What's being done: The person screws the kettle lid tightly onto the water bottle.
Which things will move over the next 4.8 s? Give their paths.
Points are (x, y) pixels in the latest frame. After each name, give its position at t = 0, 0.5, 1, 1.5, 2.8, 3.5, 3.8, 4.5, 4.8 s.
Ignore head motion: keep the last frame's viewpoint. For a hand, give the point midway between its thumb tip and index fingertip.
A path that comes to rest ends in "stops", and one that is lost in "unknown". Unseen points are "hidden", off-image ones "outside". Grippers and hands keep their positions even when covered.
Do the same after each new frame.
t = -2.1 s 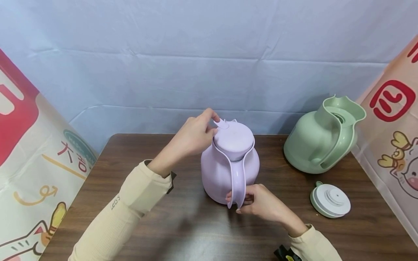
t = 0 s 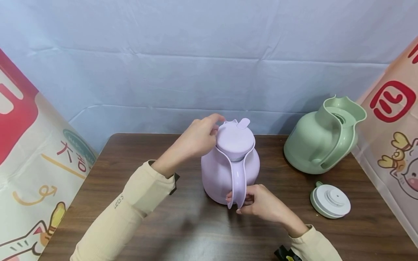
left hand: (224, 127) (222, 129) (225, 127) (220, 127) (229, 137) (232, 143) stops

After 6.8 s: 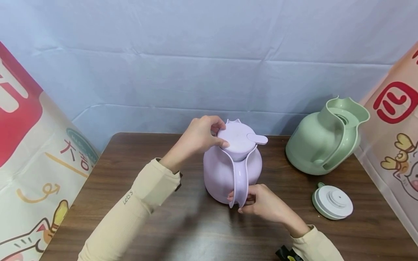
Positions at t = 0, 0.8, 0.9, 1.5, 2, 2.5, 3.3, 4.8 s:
left hand: (231, 138) (232, 138) (232, 138) (230, 136) (232, 137) (231, 137) (229, 137) (214, 169)

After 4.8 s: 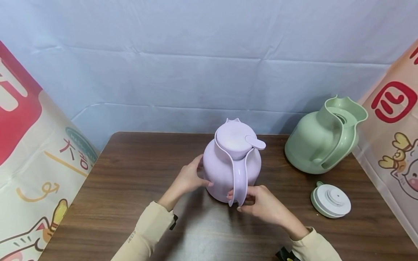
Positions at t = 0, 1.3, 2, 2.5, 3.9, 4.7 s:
purple kettle lid: (235, 137) (235, 136) (232, 134) (226, 132) (200, 121) (191, 115)
purple kettle: (232, 169) (232, 169) (229, 166) (224, 164) (202, 152) (194, 146)
right hand: (238, 202) (236, 202) (236, 199) (232, 196) (212, 183) (204, 176)

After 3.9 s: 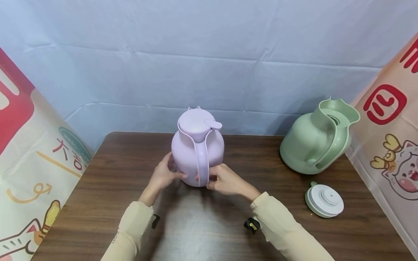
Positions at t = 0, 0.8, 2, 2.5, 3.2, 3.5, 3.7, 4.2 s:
purple kettle lid: (197, 121) (187, 115) (182, 106) stops
purple kettle: (198, 152) (190, 146) (185, 137) stops
left hand: (186, 162) (180, 157) (174, 148) (173, 146) (174, 149) (174, 150) stops
right hand: (208, 183) (200, 176) (192, 165) stops

